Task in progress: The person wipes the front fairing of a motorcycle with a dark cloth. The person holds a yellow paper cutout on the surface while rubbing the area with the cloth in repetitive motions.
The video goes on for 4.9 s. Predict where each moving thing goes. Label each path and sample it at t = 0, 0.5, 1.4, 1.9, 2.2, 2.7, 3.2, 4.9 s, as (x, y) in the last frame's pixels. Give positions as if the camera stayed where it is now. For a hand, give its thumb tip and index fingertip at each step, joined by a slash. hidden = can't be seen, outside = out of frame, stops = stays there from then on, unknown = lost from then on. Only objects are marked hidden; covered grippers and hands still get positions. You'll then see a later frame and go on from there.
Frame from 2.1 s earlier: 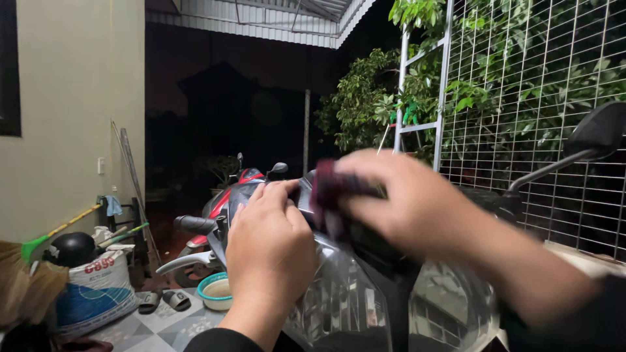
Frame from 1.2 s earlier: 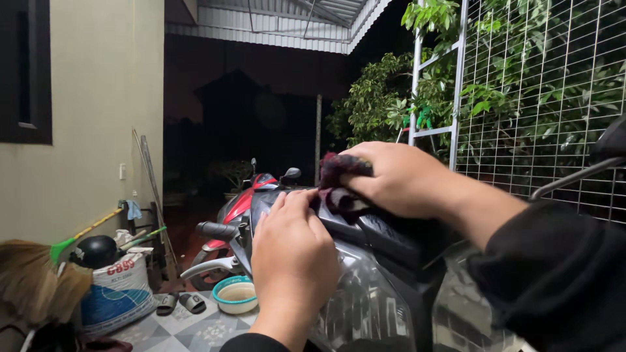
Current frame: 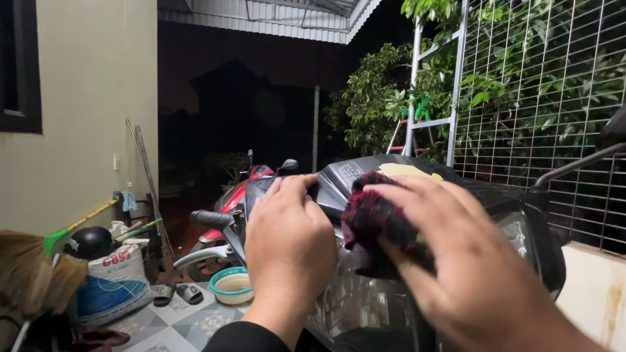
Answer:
dark red and black cloth: (378, 224) (366, 220) (326, 188) (378, 191) (392, 146) (383, 145) (380, 152) (371, 185)
left hand: (305, 202)/(318, 181) (307, 202)/(318, 180) (306, 208)/(298, 173) (309, 212)/(320, 180) stops
right hand: (383, 229)/(370, 186) (362, 227)/(339, 208) (325, 195)/(316, 187) (389, 198)/(368, 168) (404, 158)/(395, 158) (368, 160)/(385, 161) (367, 168)/(379, 171) (368, 189)/(361, 158)

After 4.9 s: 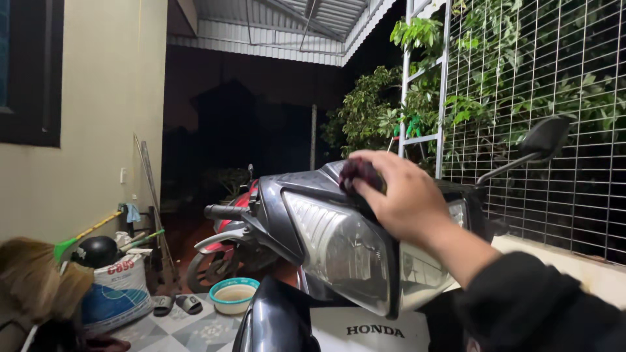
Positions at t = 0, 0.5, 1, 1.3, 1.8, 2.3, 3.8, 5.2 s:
dark red and black cloth: (359, 177) (363, 190) (363, 220) (355, 182) (347, 188) (344, 208) (381, 215) (349, 219)
right hand: (356, 179)/(351, 158) (362, 198)/(355, 169) (351, 234)/(337, 209) (344, 198)/(338, 169) (345, 188)/(328, 179) (336, 209)/(322, 192) (378, 216)/(355, 195) (345, 222)/(321, 199)

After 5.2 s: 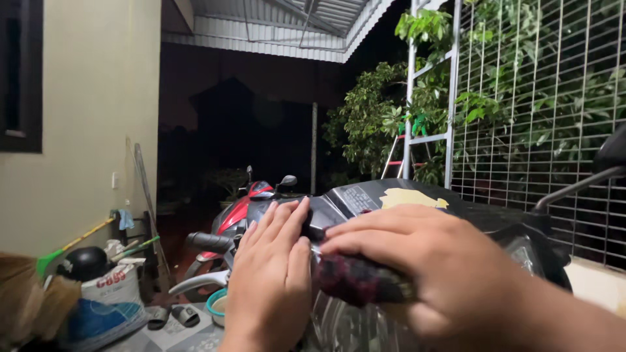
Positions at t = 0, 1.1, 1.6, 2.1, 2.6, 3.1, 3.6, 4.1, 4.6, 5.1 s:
dark red and black cloth: (360, 278) (391, 220) (381, 212) (385, 197) (398, 215) (383, 172) (382, 194) (382, 189) (392, 174) (383, 187)
left hand: (301, 244)/(307, 204) (295, 242)/(290, 201) (295, 244)/(288, 201) (296, 241)/(290, 201) (295, 240)/(289, 200) (295, 239)/(293, 200) stops
right hand: (355, 284)/(321, 247) (397, 229)/(360, 193) (376, 217)/(345, 194) (385, 210)/(352, 185) (401, 223)/(369, 193) (390, 187)/(358, 172) (385, 205)/(356, 178) (385, 199)/(355, 173) (395, 188)/(365, 166) (393, 201)/(361, 159)

